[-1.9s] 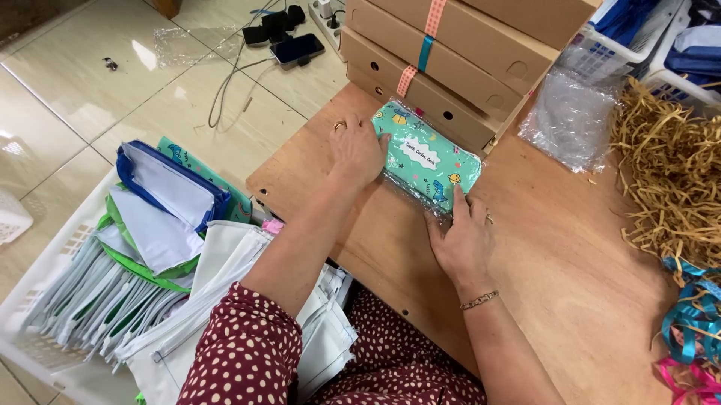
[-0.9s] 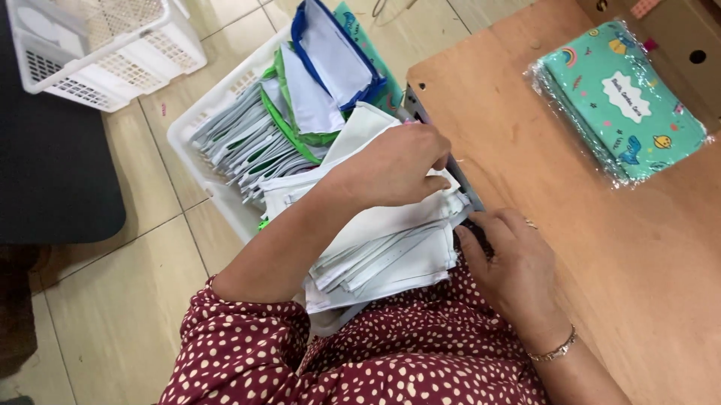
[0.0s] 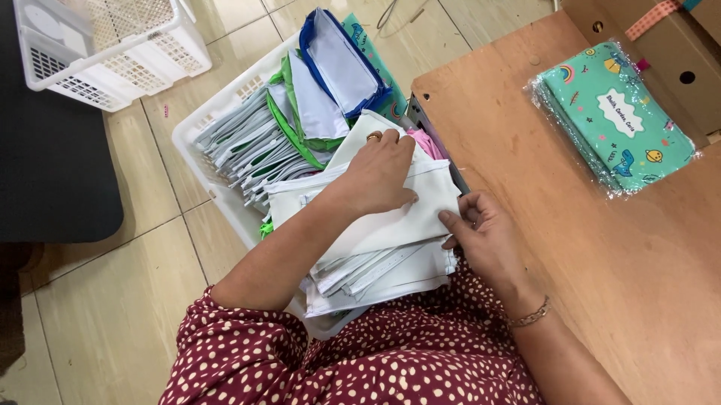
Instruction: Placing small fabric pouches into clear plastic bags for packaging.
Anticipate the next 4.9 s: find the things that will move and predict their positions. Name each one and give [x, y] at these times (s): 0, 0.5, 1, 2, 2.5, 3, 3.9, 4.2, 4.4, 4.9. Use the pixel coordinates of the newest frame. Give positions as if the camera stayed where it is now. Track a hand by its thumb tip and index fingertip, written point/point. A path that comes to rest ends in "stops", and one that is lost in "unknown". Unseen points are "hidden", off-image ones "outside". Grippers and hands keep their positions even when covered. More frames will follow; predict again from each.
green printed zipper pouch with white lining: [377, 220] [514, 226] [716, 331] [688, 343] outside outside outside outside outside outside
left hand: [406, 198]/[404, 160] [447, 212]/[432, 201] [687, 253]/[713, 257] [693, 301]/[693, 295] outside outside outside outside outside outside
right hand: [443, 214]/[456, 212] [600, 241]/[623, 234] outside outside outside outside outside outside outside outside

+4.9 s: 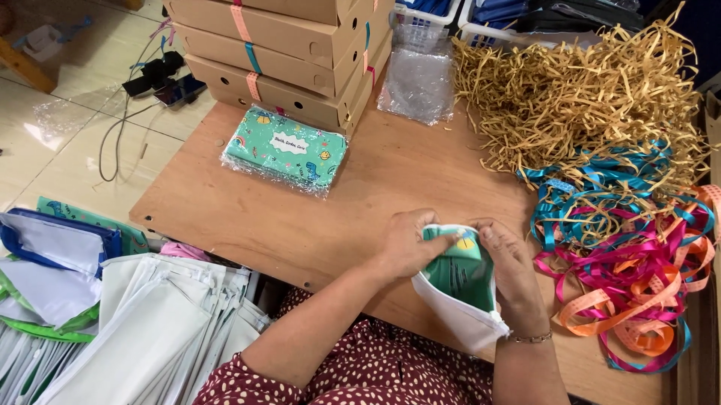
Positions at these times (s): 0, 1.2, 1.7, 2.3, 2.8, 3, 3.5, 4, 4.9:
green printed zipper pouch with white lining: [460, 286] [442, 280] [454, 277] [464, 238] [435, 235] [445, 249] [473, 237] [467, 268] [453, 284]
left hand: [455, 237]/[439, 237] [465, 230]/[444, 197] [445, 214]/[441, 224] [473, 237]/[429, 207] [427, 190]/[428, 201] [458, 211]/[448, 226] [448, 229]/[436, 206] [440, 227]/[436, 240] [470, 259]/[452, 216]
right hand: [480, 222]/[462, 228] [430, 262]/[442, 232] [456, 256]/[466, 243] [502, 231]/[495, 247] [487, 235]/[475, 239] [486, 247]/[488, 207] [502, 222]/[495, 230] [491, 251]/[485, 247] [464, 252]/[456, 262]

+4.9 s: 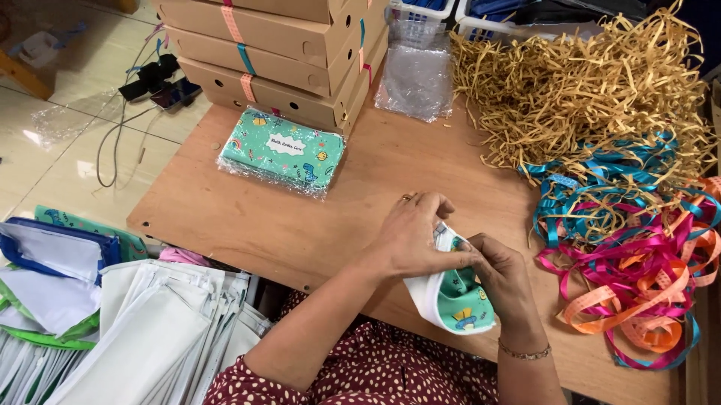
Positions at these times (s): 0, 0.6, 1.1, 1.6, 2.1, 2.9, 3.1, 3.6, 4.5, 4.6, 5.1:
green printed zipper pouch with white lining: [453, 283] [470, 289] [457, 271] [451, 237] [470, 239] [476, 237] [471, 240] [473, 240] [448, 270] [442, 274] [465, 264]
left hand: [469, 258]/[451, 214] [459, 229]/[456, 252] [470, 224]/[456, 241] [422, 193]/[420, 213] [453, 210]/[442, 209] [439, 228]/[431, 204] [426, 235]/[427, 213] [436, 222]/[440, 209] [471, 227]/[454, 227] [471, 236]/[450, 234] [459, 237]/[452, 237]
right hand: [464, 250]/[456, 261] [498, 234]/[482, 249] [497, 218]/[480, 224] [487, 228]/[478, 225] [520, 224]/[504, 228] [534, 239]/[520, 245] [530, 238]/[515, 244] [506, 238]/[491, 234] [487, 244]/[463, 235] [484, 253]/[463, 243] [510, 218]/[503, 222]

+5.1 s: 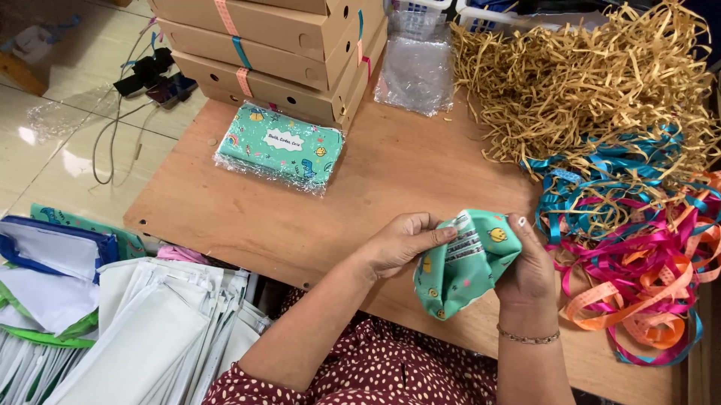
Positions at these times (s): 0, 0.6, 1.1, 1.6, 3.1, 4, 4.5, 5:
green printed zipper pouch with white lining: [464, 261] [479, 256] [502, 265] [458, 248] [483, 214] [491, 221] [481, 227] [476, 219]
left hand: [459, 233]/[451, 234] [451, 242]/[450, 226] [454, 283]/[458, 257] [421, 198]/[419, 208] [468, 225]/[454, 225] [453, 237]/[444, 226] [442, 248]/[437, 239] [435, 239]/[430, 229]
right hand: [510, 214]/[503, 218] [544, 232]/[529, 242] [571, 230]/[555, 230] [525, 267]/[520, 252] [453, 239]/[485, 203] [468, 243]/[496, 218] [450, 245]/[475, 227] [458, 238]/[483, 221]

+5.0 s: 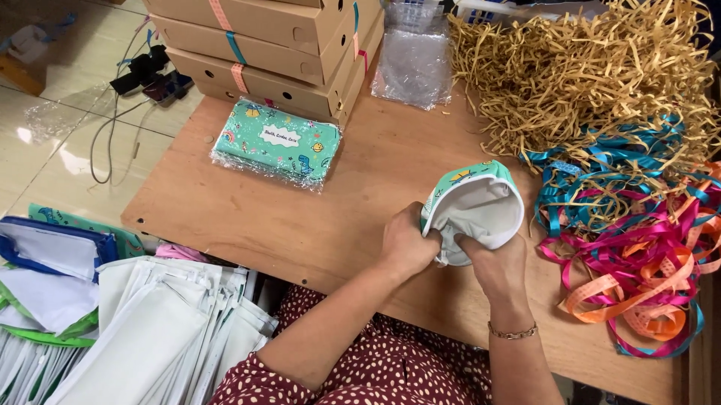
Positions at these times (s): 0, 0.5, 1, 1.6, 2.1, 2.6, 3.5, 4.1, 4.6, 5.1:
green printed zipper pouch with white lining: [473, 214] [463, 214] [467, 218] [468, 219] [477, 221] [478, 224] [479, 229] [462, 228] [441, 210] [460, 251]
left hand: [432, 234]/[427, 224] [435, 235]/[429, 224] [435, 238]/[430, 225] [445, 241]/[441, 226] [443, 239]/[437, 221] [444, 242]/[439, 230] [439, 246]/[428, 233] [444, 223]/[432, 214] [424, 199]/[412, 190] [442, 234]/[449, 200]
right hand: [455, 233]/[481, 215] [453, 238]/[476, 218] [428, 237]/[461, 214] [437, 239]/[463, 225] [442, 247]/[464, 230] [454, 251]/[461, 246] [452, 253]/[461, 242] [425, 253]/[449, 232] [454, 248]/[464, 235] [488, 283]/[493, 281]

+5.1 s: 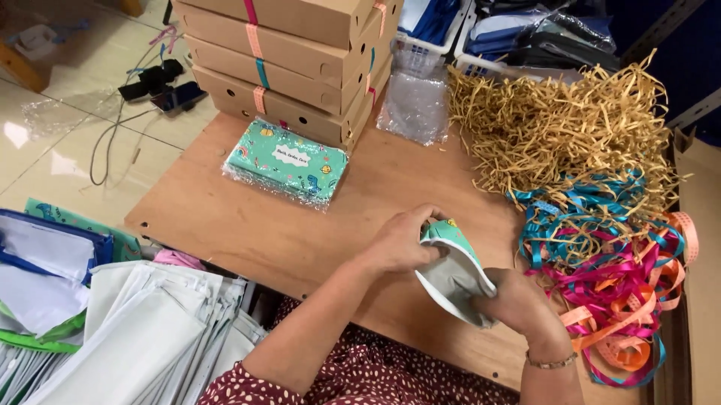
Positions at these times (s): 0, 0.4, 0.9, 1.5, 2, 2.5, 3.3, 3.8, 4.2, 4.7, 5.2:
green printed zipper pouch with white lining: [454, 272] [457, 280] [438, 282] [439, 290] [453, 306] [470, 323] [486, 320] [468, 311] [458, 301] [451, 301] [446, 291]
left hand: [440, 254]/[446, 223] [448, 256]/[444, 226] [417, 252]/[421, 224] [411, 255]/[413, 249] [438, 267]/[437, 258] [453, 286]/[438, 279] [472, 284]/[464, 277] [455, 280]/[434, 266] [427, 265]/[423, 249] [426, 266]/[421, 255] [419, 256]/[425, 245]
right hand: [477, 304]/[482, 303] [441, 268]/[442, 230] [452, 257]/[434, 243] [447, 257]/[432, 249] [434, 280]/[432, 254] [465, 277]/[457, 281] [478, 272]/[473, 280] [454, 281]/[459, 269] [456, 271]/[457, 262] [449, 271]/[454, 265] [446, 284]/[452, 256]

